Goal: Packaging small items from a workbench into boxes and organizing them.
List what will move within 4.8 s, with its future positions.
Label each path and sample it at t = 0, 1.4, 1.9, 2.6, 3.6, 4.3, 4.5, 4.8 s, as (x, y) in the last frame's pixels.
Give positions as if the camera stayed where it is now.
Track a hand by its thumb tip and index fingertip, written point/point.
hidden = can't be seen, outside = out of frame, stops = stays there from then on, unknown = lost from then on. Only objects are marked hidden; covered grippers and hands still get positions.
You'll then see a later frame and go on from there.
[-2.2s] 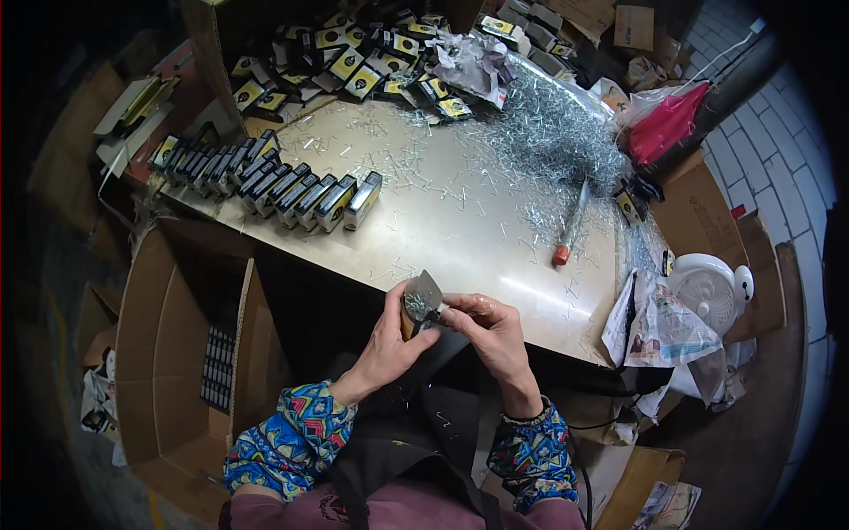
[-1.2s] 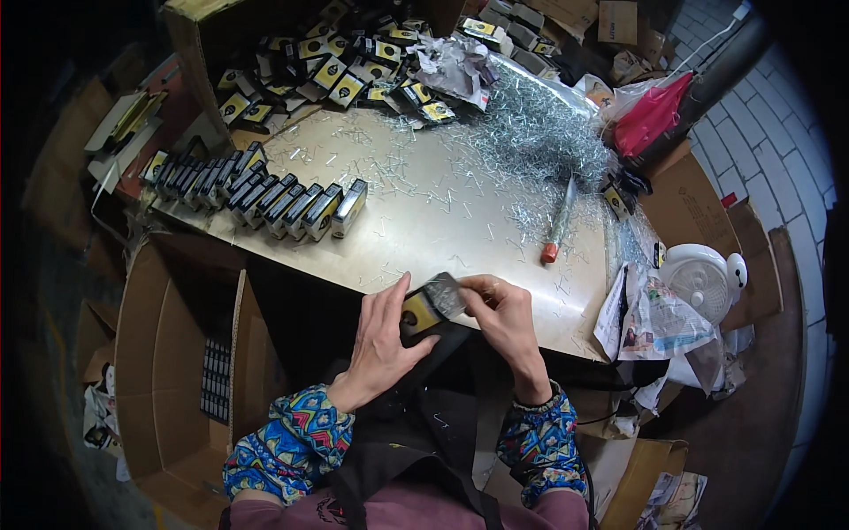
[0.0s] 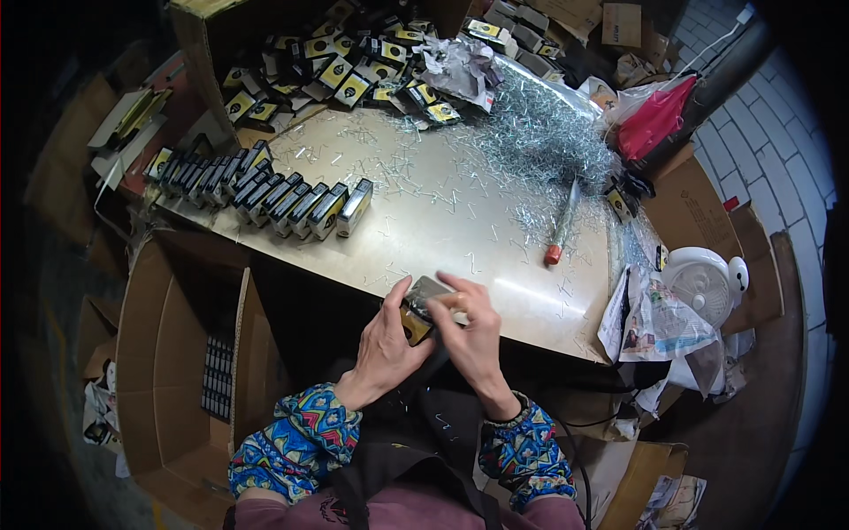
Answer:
small black and yellow box: (419, 315) (418, 328) (416, 321) (409, 319) (379, 191) (368, 209) stops
small black and yellow box: (442, 113) (442, 113) (442, 113) (442, 113) (442, 113) (442, 160) (446, 170) (447, 181)
handful of silver metal clips: hidden hidden hidden hidden hidden (497, 229) (481, 231) (480, 232)
left hand: (428, 337)/(402, 278) (427, 345)/(412, 296) (425, 336)/(409, 298) (420, 333)/(401, 301) (392, 200)/(394, 168) (445, 146)/(428, 133) (432, 155)/(456, 140) (422, 189)/(456, 171)
right hand: (436, 304)/(438, 300) (425, 313)/(423, 304) (417, 333)/(419, 312) (418, 331)/(421, 317) (431, 220)/(435, 198) (515, 233)/(522, 212) (505, 236)/(513, 213) (494, 252)/(496, 233)

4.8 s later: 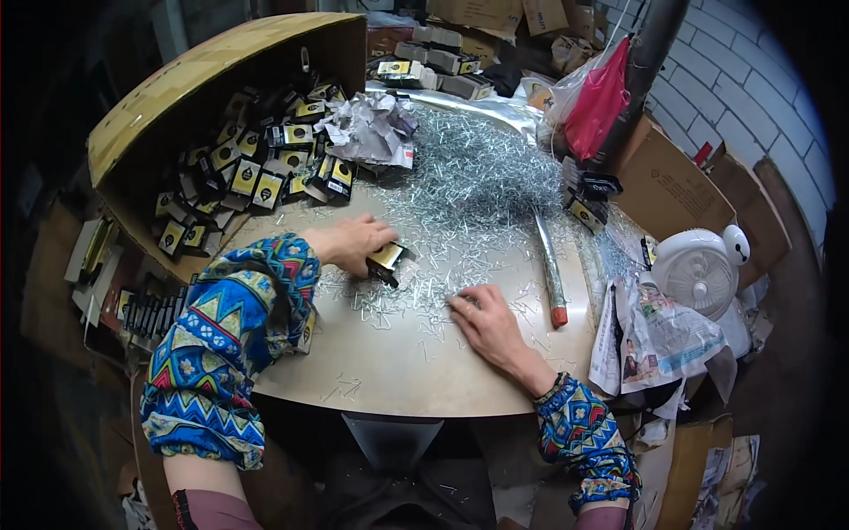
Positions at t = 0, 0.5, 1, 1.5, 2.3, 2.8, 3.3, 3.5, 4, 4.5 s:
small black and yellow box: (387, 258) (308, 192) (309, 352) (368, 476) (396, 479) (380, 478) (370, 465) (382, 436) (381, 434) (389, 433)
handful of silver metal clips: (435, 302) (446, 289) (424, 336) (406, 353) (387, 466) (382, 476) (376, 462) hidden hidden hidden
left hand: (364, 274)/(396, 242) (334, 235)/(327, 207) (296, 310)/(313, 308) (366, 462)/(366, 453) (408, 482)/(392, 460) (395, 487)/(373, 460) (393, 463)/(355, 429) (400, 458)/(358, 419) (403, 442)/(370, 410) (404, 449)/(363, 408)
right hand: (454, 320)/(451, 300) (420, 334)/(417, 302) (433, 361)/(428, 339) (414, 349)/(422, 309) (409, 458)/(387, 444) (402, 491)/(383, 477) (402, 450)/(392, 435) (419, 418)/(416, 407) (397, 435)/(387, 417) (418, 398)/(408, 372)

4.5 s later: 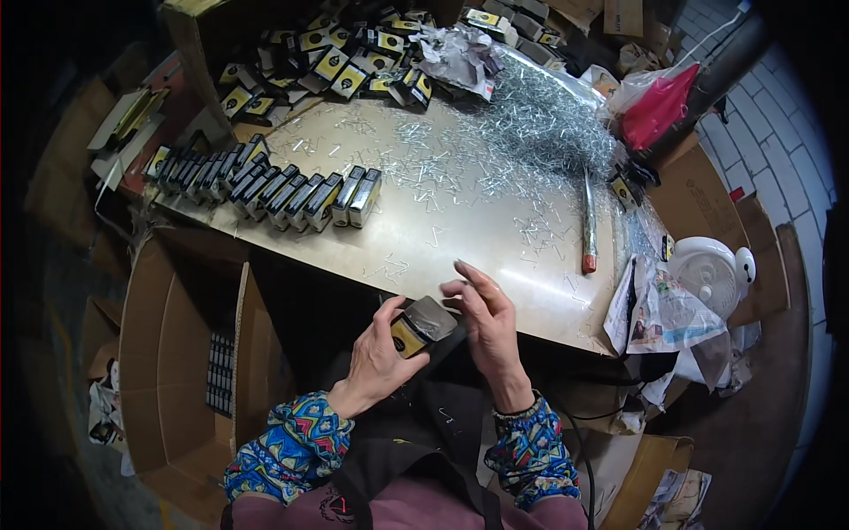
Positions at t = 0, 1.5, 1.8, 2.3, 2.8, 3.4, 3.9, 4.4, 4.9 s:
small black and yellow box: (418, 329) (503, 270) (422, 204) (383, 201) stops
small black and yellow box: (405, 86) (405, 86) (405, 86) (395, 80) (417, 127) (392, 88) (335, 254) (393, 392) (396, 390)
handful of silver metal clips: hidden hidden hidden (451, 196) (472, 195) (507, 235) (475, 247) (426, 289) (403, 374)
left hand: (423, 354)/(398, 298) (440, 316)/(424, 269) (421, 221)/(424, 196) (380, 97)/(374, 94) (392, 148)/(407, 123) (374, 134)/(380, 106) (312, 220)/(332, 222) (394, 380)/(396, 368) (410, 401)/(392, 372)
right hand: (464, 292)/(454, 269) (515, 287)/(518, 267) (483, 250)/(488, 231) (442, 222)/(444, 203) (456, 232)/(459, 203) (494, 268)/(502, 242) (476, 261)/(483, 229) (405, 309)/(416, 273) (434, 365)/(416, 344)

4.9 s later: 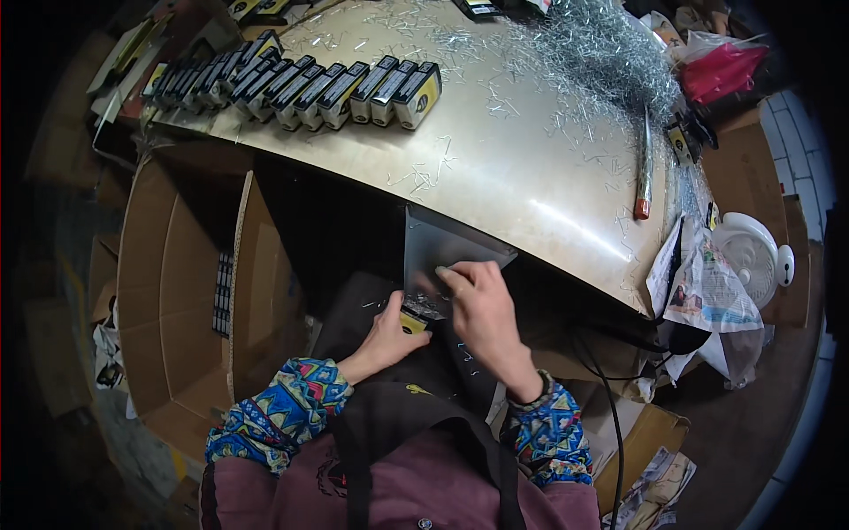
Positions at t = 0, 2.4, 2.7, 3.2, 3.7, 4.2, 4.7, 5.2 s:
small black and yellow box: (414, 319) (477, 232) (441, 109) stops
small black and yellow box: (478, 7) (478, 7) (478, 7) (474, 14) outside (362, 131) (398, 323) (409, 326)
handful of silver metal clips: hidden hidden hidden (556, 117) (545, 162) (507, 169) (457, 184) (430, 297)
left hand: (429, 333)/(411, 298) (473, 249)/(472, 204) (441, 87)/(444, 61) (452, 20)/(478, 8) (459, 3)/outside (358, 89)/(377, 92) (404, 307)/(407, 299) (415, 314)/(420, 299)
right hand: (461, 296)/(443, 269) (485, 244)/(490, 222) (509, 123)/(516, 103) (521, 144)/(530, 121) (572, 157)/(584, 137) (515, 145)/(525, 119) (440, 177)/(447, 144) (469, 275)/(457, 242)

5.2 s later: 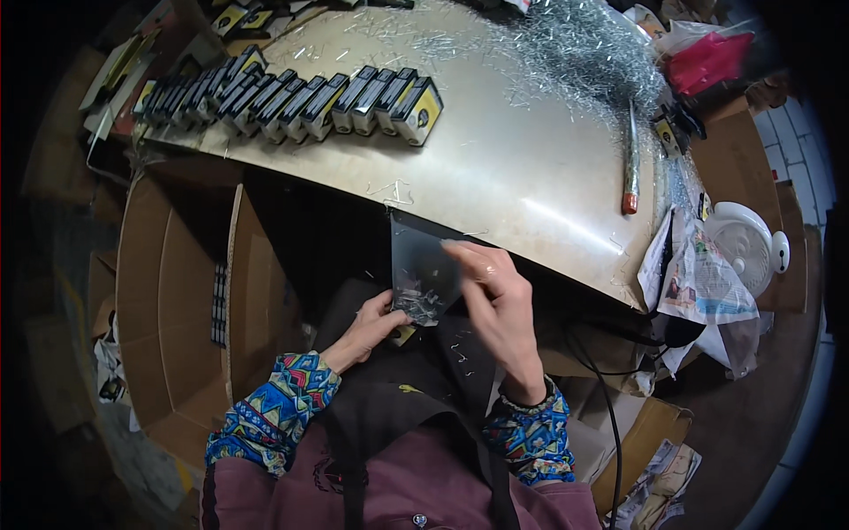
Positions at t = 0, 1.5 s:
small black and yellow box: (403, 331) (419, 291)
left hand: (409, 319)/(413, 304) (427, 305)/(413, 245)
right hand: (457, 279)/(445, 248) (444, 292)/(441, 271)

